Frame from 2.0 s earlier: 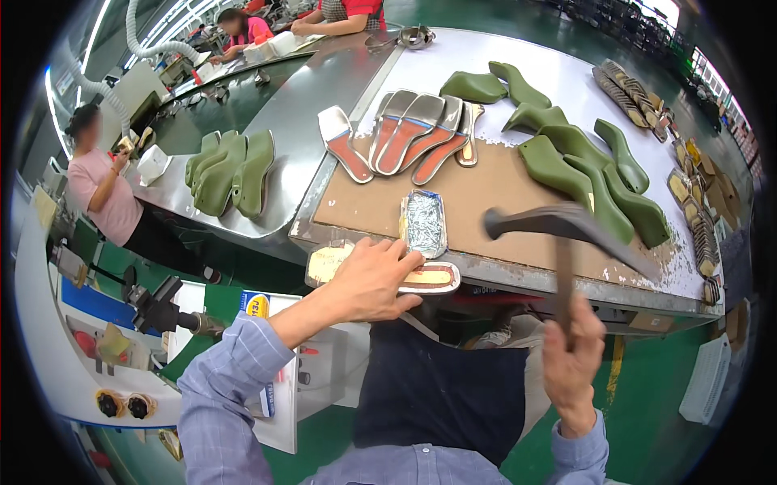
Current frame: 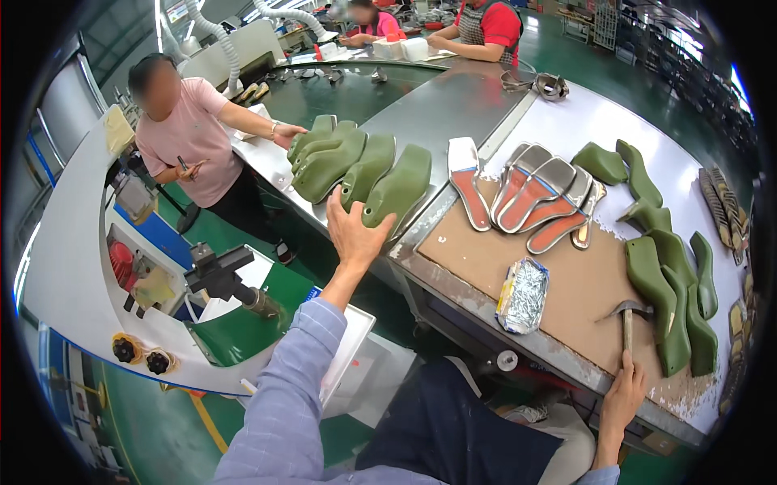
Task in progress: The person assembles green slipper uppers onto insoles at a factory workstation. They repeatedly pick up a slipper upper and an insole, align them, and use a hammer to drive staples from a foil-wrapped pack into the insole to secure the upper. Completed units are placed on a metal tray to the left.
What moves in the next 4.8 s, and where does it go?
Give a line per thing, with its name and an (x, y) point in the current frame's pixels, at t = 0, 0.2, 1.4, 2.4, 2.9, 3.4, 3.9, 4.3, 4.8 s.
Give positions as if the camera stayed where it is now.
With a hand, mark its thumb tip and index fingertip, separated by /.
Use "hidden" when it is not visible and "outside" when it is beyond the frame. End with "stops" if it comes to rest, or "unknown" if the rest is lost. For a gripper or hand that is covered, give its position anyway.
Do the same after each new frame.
hammer with wooden handle: (628, 333) (627, 331) (631, 344) (604, 338) stops
green shoe last: (398, 186) (392, 184) (390, 181) (356, 157) stops
green shoe last: (675, 325) (675, 325) (675, 325) (674, 326) (677, 342) (494, 345) (468, 346) (473, 334) (474, 337)
silver-edged insole, red and yellow: (467, 183) (467, 183) (467, 183) (435, 137) (444, 274) (498, 269) (465, 319) (471, 309) (468, 312)
left hand: (391, 215)/(362, 201) (378, 206)/(351, 198) (376, 179)/(352, 171) (421, 157)/(415, 148) (455, 296)/(446, 259) (468, 307)/(514, 313) (399, 296)/(403, 272) (502, 284)/(511, 267) (526, 289)/(527, 282)
right hand: (623, 373)/(628, 353) (622, 376)/(629, 355) (627, 383)/(633, 364) (643, 317)/(663, 307) (687, 345)/(676, 337) (507, 406)/(515, 362) (506, 371)/(524, 337) (500, 363)/(511, 330) (498, 367)/(512, 332)

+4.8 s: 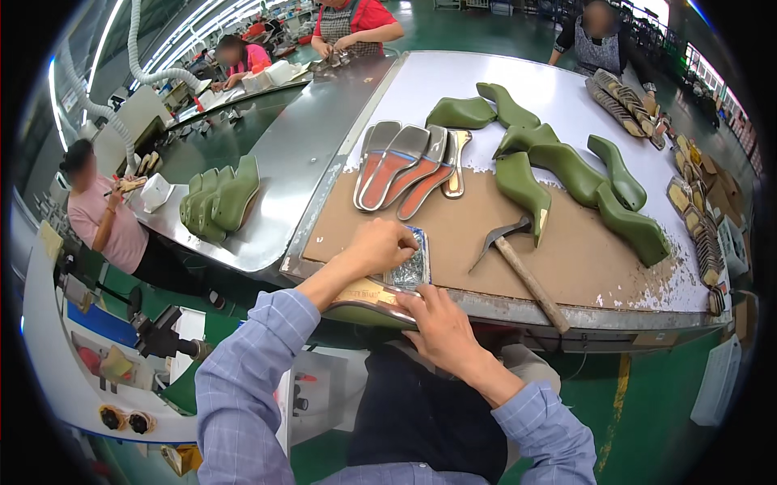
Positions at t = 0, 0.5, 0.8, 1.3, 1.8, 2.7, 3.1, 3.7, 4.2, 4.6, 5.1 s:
hammer with wooden handle: (522, 270) (522, 270) (522, 270) (529, 278) (514, 295) (583, 266) (571, 237) (569, 289) (571, 283) stops
green shoe last: (364, 313) (364, 313) (373, 318) (372, 319) (366, 319) (366, 322) (364, 324) (366, 330) (253, 211) (288, 213) (288, 213)
green shoe last: (522, 188) (522, 188) (522, 188) (522, 188) (522, 188) (522, 188) (522, 188) (522, 188) (518, 184) (512, 221) (511, 222)
silver-edged insole, red and yellow: (364, 293) (364, 293) (364, 302) (366, 304) (362, 304) (364, 307) (361, 308) (368, 309) (271, 218) hidden hidden
silver-edged insole, red and yellow: (427, 186) (427, 186) (427, 186) (427, 186) (427, 186) (427, 186) (427, 186) (427, 186) (427, 186) (427, 178) (392, 144)
left hand: (411, 254)/(412, 247) (406, 249)/(409, 240) (401, 295)/(402, 288) (413, 297)/(409, 294) (418, 303)/(410, 299) (411, 328)/(402, 292) (411, 327)/(398, 292) (411, 329)/(405, 286) (253, 235)/(233, 226) (421, 206)/(413, 189) (386, 148)/(394, 150)
right hand: (410, 333)/(402, 296) (410, 331)/(402, 295) (480, 292)/(488, 255) (539, 324)/(537, 290) (513, 354)/(510, 320) (562, 351)/(589, 302) (554, 329)/(573, 279) (578, 323)/(578, 297) (528, 226)/(553, 194) (583, 176)/(582, 168) (489, 248)/(476, 200)

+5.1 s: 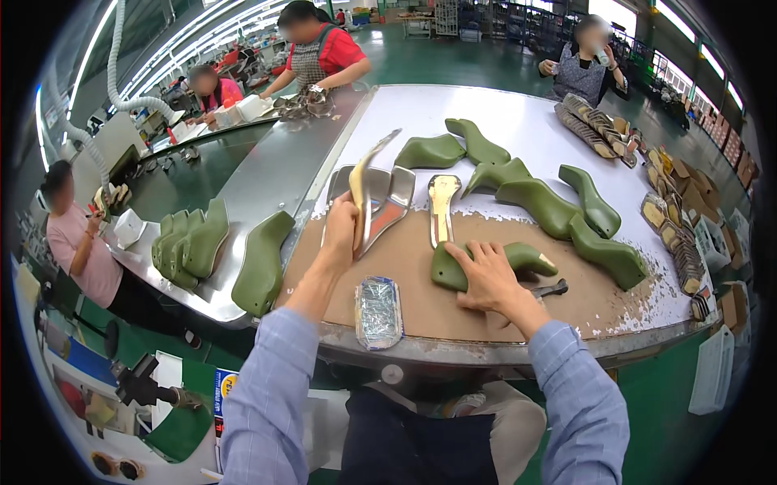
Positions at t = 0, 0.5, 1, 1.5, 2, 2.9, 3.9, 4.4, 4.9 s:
hammer with wooden handle: (540, 308) (540, 308) (540, 308) (540, 308) (540, 308) (540, 308) (561, 321) (512, 367) (435, 376)
green shoe last: (486, 264) (494, 255) (377, 331) (348, 366) (324, 390) (330, 383) (348, 373) stops
silver-edged insole, red and yellow: (363, 192) (380, 264) (308, 258) (326, 344) (316, 373) (328, 367) (344, 359) stops
left hand: (357, 197)/(365, 197) (385, 276)/(386, 256) (350, 307)/(394, 300) (264, 336)/(273, 307) (259, 368)/(266, 343) (380, 294)/(373, 292) (393, 363)/(392, 358) (388, 362)/(387, 359) (397, 364)/(389, 358)
right hand: (464, 292)/(449, 245) (483, 248)/(507, 224) (407, 369)/(407, 321) (392, 383)/(385, 342) (380, 382)/(348, 358) (375, 380)/(358, 355) (570, 339)/(558, 309) (521, 395)/(526, 357) (461, 402)/(454, 376)

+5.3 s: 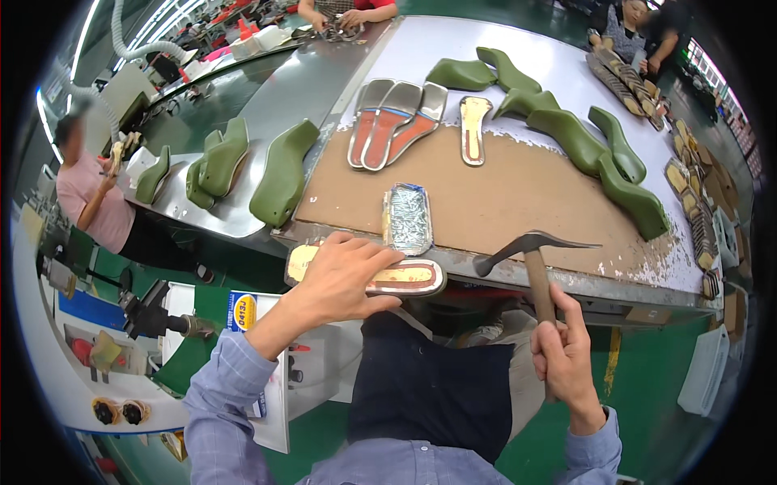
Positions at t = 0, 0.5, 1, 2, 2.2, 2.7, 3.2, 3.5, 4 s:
hammer with wooden handle: (539, 281) (608, 254) (720, 229) (542, 226) (542, 226) (542, 226) (542, 226) (550, 224) (567, 160)
green shoe last: (283, 173) (283, 173) (283, 173) (291, 158) (265, 169) (261, 155) (249, 150) (229, 169) (292, 155)
silver-edged insole, red and yellow: hidden hidden hidden hidden hidden hidden hidden (245, 164) (278, 129)
left hand: (396, 302)/(399, 257) (397, 303)/(400, 259) (399, 302)/(402, 261) (302, 203)/(272, 158) (271, 174)/(264, 172) (258, 168)/(240, 158) (259, 181)/(243, 143) (242, 167)/(237, 160) (270, 125)/(303, 136)
right hand: (545, 324)/(558, 281) (571, 335)/(587, 289) (596, 316)/(621, 255) (519, 278)/(532, 236) (426, 313)/(419, 260) (417, 303)/(413, 260) (460, 284)/(476, 239) (562, 270)/(566, 244) (567, 259)/(513, 230)

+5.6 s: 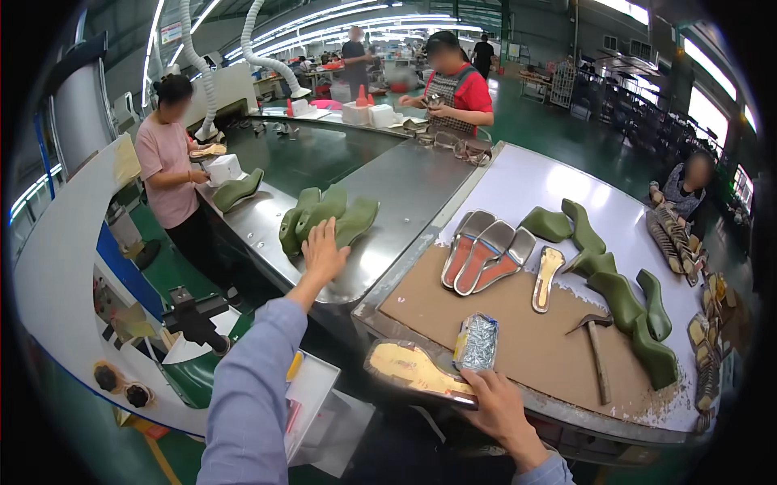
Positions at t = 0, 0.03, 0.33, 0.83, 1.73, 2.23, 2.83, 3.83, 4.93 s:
green shoe last: (419, 387) (417, 385) (414, 318) (393, 229) (391, 231) (368, 243) stops
green shoe last: (653, 354) (653, 354) (653, 354) (653, 354) (653, 354) (653, 354) (654, 352) (620, 355) (620, 355)
green shoe last: (654, 304) (654, 304) (654, 304) (654, 304) (654, 304) (654, 304) (654, 304) (662, 390) (432, 386)
silver-edged insole, red and yellow: (420, 372) (418, 372) (430, 298) (400, 208) hidden hidden hidden hidden hidden
silver-edged insole, red and yellow: (461, 249) (461, 249) (461, 249) (461, 249) (461, 249) (466, 240) (441, 226) (454, 388) (432, 367)
left hand: (341, 249)/(327, 218) (341, 247)/(324, 218) (438, 354)/(400, 302) (404, 254)/(387, 239) (375, 266)/(392, 225) (475, 280)/(462, 254) (443, 241)/(443, 249) (444, 396)/(445, 379) (375, 354)/(374, 335)
right hand: (460, 411)/(466, 376) (459, 409)/(463, 374) (422, 381)/(457, 330) (487, 368)/(508, 341) (481, 385)/(500, 357) (479, 381)/(495, 355) (661, 366)/(672, 361) (666, 412)/(658, 398) (464, 410)/(475, 383)

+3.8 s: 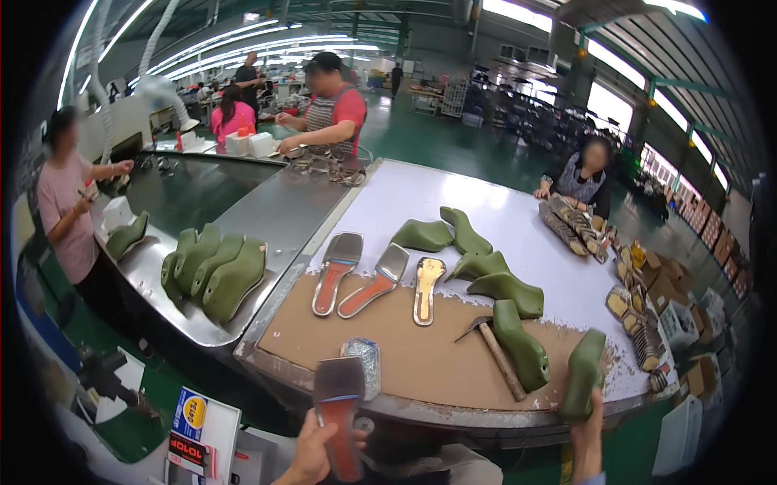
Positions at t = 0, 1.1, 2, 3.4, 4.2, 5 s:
hammer with wooden handle: (498, 354) (498, 354) (498, 354) (497, 341) (434, 412) (464, 420)
green shoe last: (584, 373) (315, 417) (288, 399) (326, 416) stops
silver-edged insole, red and yellow: (340, 416) (310, 398) (289, 382) (323, 401) stops
left hand: (334, 424)/(334, 407) (253, 392)/(252, 373) (341, 340)/(332, 342) (357, 405)/(356, 402) (361, 408)/(361, 403) (348, 424)/(344, 393)
right hand: (598, 391)/(585, 379) (360, 435)/(359, 408) (318, 394)/(323, 387) (498, 369)/(505, 346) (448, 455)/(455, 422) (466, 464)/(475, 437)

